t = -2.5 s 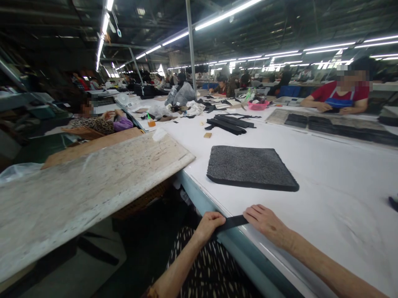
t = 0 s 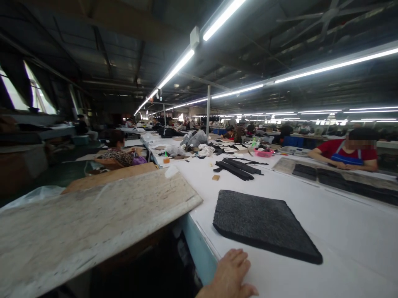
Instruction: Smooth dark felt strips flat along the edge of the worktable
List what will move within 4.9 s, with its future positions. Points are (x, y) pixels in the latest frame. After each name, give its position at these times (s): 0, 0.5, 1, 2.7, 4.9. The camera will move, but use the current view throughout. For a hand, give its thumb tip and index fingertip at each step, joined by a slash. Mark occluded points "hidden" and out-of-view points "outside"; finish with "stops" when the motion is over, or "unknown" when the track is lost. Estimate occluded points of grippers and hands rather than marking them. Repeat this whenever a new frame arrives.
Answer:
left hand: outside/(253, 268) outside/(260, 263) outside/(257, 265) (234, 265)/(233, 247) (257, 286)/(253, 280)

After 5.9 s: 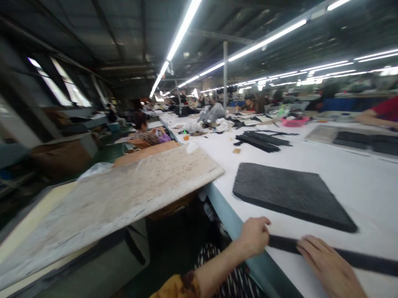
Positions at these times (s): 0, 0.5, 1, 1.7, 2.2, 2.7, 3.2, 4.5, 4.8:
dark felt strip: (330, 254) (336, 251) (333, 253) (334, 251) (333, 254) (334, 255) (332, 252) (319, 248) (316, 249)
left hand: (264, 236)/(272, 227) (263, 232)/(271, 229) (262, 227)/(268, 229) (259, 233)/(266, 238) (256, 228)/(264, 231) (258, 230)/(262, 238) (260, 240)/(263, 241) (251, 226)/(249, 237) (252, 230)/(249, 237)
right hand: (305, 252)/(295, 250) (282, 236)/(274, 234) (281, 235)/(275, 236) (284, 237)/(280, 239) (284, 236)/(278, 240) (284, 240)/(276, 239) (285, 244)/(274, 239) (268, 239)/(258, 232) (274, 241)/(265, 237)

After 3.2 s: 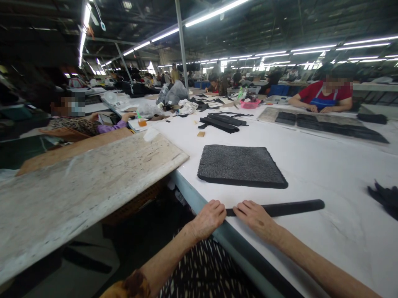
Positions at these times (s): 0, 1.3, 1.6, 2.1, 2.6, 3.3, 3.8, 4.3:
dark felt strip: (272, 209) (264, 209) (263, 209) (252, 214) (236, 221) (223, 223) (229, 223) (214, 230)
left hand: (223, 216)/(225, 216) (215, 207)/(214, 216) (215, 210)/(214, 216) (206, 214)/(204, 221) (193, 223)/(190, 230) (207, 216)/(208, 221) (224, 221)/(225, 226) (207, 230)/(205, 236)
right hand: (242, 213)/(234, 211) (229, 213)/(221, 210) (234, 213)/(227, 212) (246, 213)/(236, 212) (253, 216)/(243, 216) (235, 219)/(231, 222) (253, 214)/(246, 215) (236, 221)/(231, 221)

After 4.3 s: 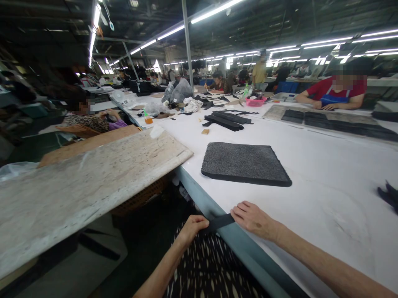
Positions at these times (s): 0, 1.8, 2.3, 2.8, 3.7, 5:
dark felt strip: (216, 223) (279, 198) hidden hidden hidden hidden
left hand: (209, 223)/(208, 229) (213, 201)/(212, 210) unknown
right hand: (238, 216)/(232, 216) (304, 191)/(319, 198) unknown

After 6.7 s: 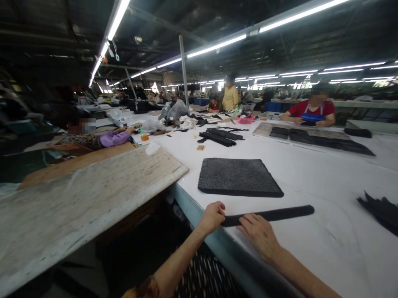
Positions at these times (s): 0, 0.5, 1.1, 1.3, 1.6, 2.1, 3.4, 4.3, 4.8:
dark felt strip: (269, 216) (268, 217) (268, 220) (268, 220) (267, 221) (269, 225) (257, 224) (217, 235) (221, 233)
left hand: (222, 222)/(226, 213) (218, 219)/(226, 215) (218, 218)/(222, 223) (219, 220)/(221, 225) (218, 225)/(221, 223) (207, 225)/(220, 220) (207, 218)/(204, 232) (182, 237)/(176, 251) (218, 228)/(215, 236)
right hand: (240, 223)/(241, 226) (235, 217)/(232, 220) (238, 218)/(233, 220) (239, 220)/(233, 221) (239, 223)/(232, 221) (244, 223)/(231, 218) (242, 223)/(233, 222) (238, 229)/(233, 233) (237, 229)/(234, 234)

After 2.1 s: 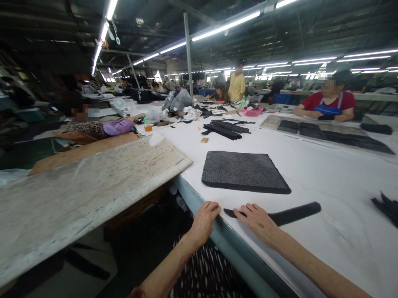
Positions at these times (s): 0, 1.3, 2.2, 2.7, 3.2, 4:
dark felt strip: (274, 219) (261, 217) (219, 224) (224, 224) (225, 225) (213, 227)
left hand: (209, 215)/(223, 211) (210, 209)/(207, 221) (184, 224)/(179, 237) (221, 219)/(218, 226) (221, 221)/(216, 227) (207, 224)/(201, 232)
right hand: (248, 215)/(234, 210) (245, 215)/(236, 213) (241, 221)/(236, 224) (240, 221)/(236, 225) (250, 217)/(245, 218) (235, 221)/(232, 223)

